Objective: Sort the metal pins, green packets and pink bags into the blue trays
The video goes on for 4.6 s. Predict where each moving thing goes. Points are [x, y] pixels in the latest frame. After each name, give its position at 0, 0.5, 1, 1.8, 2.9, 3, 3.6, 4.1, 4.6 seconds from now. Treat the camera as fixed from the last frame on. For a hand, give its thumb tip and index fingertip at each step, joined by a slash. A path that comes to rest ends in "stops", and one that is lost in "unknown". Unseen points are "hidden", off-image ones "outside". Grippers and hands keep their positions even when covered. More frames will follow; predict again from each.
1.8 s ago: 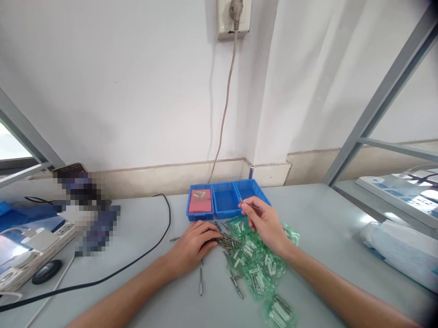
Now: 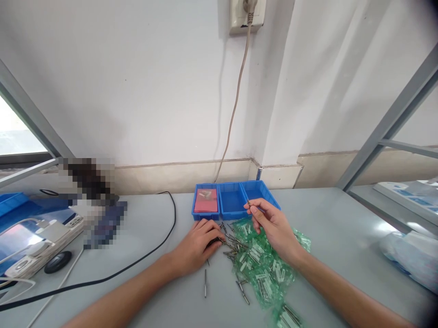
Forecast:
small metal pin: [248, 206] [245, 210] [249, 207] [241, 217] [245, 206] [247, 206] hidden hidden hidden
left hand: [220, 242]/[225, 243] [221, 242]/[226, 243] [222, 243]/[226, 244] [221, 243]/[225, 243] [221, 243]/[225, 244] [221, 243]/[225, 244] [221, 243]/[221, 244] [220, 240]/[221, 240] [221, 241]/[231, 230]
right hand: [251, 204]/[246, 208] [247, 212]/[247, 215] [251, 205]/[246, 212] [243, 217]/[241, 221] [250, 210]/[249, 213] [252, 209]/[248, 211] [230, 250]/[233, 242] [233, 242]/[235, 247] [240, 225]/[237, 230]

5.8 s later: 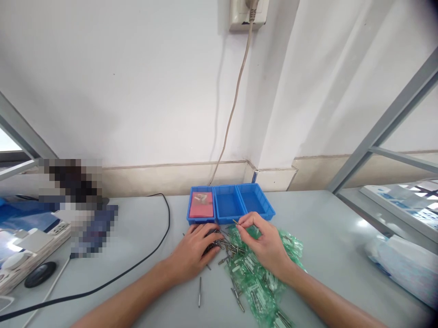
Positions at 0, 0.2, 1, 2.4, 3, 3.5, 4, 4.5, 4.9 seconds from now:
small metal pin: [236, 223] [235, 221] [240, 220] [238, 214] [233, 219] [232, 217] [230, 221] [237, 214] [235, 223]
left hand: [218, 248]/[225, 240] [218, 248]/[225, 240] [217, 248]/[225, 241] [215, 244]/[222, 239] [215, 245]/[222, 240] [215, 245]/[221, 240] [215, 247]/[220, 242] [216, 246]/[218, 244] [216, 247]/[217, 246]
right hand: [241, 226]/[245, 234] [240, 223]/[240, 226] [244, 217]/[238, 222] [242, 215]/[236, 219] [237, 221]/[232, 223] [237, 219]/[233, 223] [230, 222]/[231, 223] [238, 218]/[236, 219] [234, 225]/[236, 225]

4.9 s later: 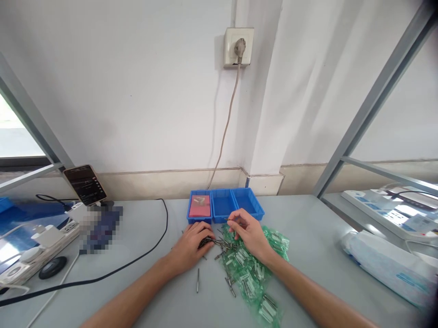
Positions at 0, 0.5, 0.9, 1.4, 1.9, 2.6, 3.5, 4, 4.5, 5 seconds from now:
small metal pin: [229, 220] [231, 214] [241, 207] [232, 216] [233, 216] [230, 219] [231, 215] [233, 217] [235, 212] [231, 211]
right hand: [228, 221]/[230, 222] [233, 214]/[230, 218] [241, 209]/[238, 211] [233, 218]/[234, 221] [234, 216]/[232, 223] [230, 220]/[233, 223] [233, 217]/[233, 220] [234, 217]/[231, 222] [235, 213]/[236, 215] [234, 215]/[235, 217]

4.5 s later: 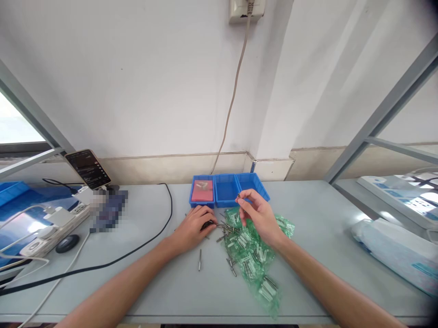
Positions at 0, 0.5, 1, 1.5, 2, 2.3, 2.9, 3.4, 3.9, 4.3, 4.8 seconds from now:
small metal pin: hidden hidden hidden hidden hidden [230, 214] [243, 201] [238, 200] [239, 200] [238, 201] [241, 195]
left hand: [215, 225]/[217, 226] [216, 226]/[216, 226] [214, 225]/[216, 226] [212, 226]/[213, 227] [211, 227]/[212, 228] [211, 227]/[212, 227] [214, 227]/[225, 219] [214, 227]/[218, 222] [214, 227]/[214, 226] stops
right hand: [238, 199]/[240, 200] [237, 201]/[238, 202] [238, 201]/[233, 194] [229, 222]/[229, 222] [232, 224]/[233, 229] [234, 214]/[232, 216] [247, 199]/[239, 201] [240, 204]/[233, 200] [241, 201]/[234, 201] [239, 201]/[234, 202] [244, 197]/[236, 192]

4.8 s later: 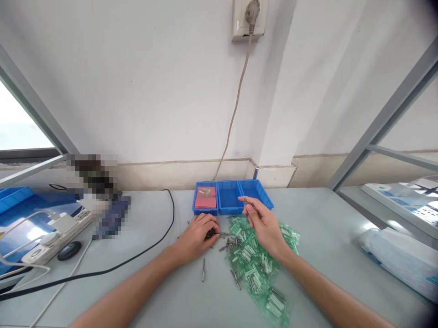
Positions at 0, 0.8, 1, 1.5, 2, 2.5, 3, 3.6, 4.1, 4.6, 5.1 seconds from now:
right hand: [247, 204]/[239, 199] [241, 208]/[244, 209] [241, 208]/[243, 209] [245, 205]/[240, 207] [246, 205]/[240, 207] [249, 203]/[245, 204] [245, 207]/[245, 208] [248, 205]/[243, 207] [248, 205]/[243, 206] [242, 210]/[242, 212] [243, 206]/[238, 210]

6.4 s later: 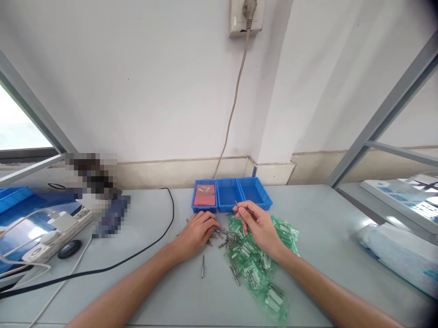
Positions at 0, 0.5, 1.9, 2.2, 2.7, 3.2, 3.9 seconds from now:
small metal pin: [237, 206] [237, 206] [235, 206] [236, 206] [230, 214] [234, 209] [236, 205]
right hand: [239, 207]/[235, 210] [239, 209]/[238, 211] [238, 208]/[236, 215] [239, 207]/[237, 213] [232, 216]/[235, 218] [237, 209]/[234, 214] [239, 206]/[235, 211]

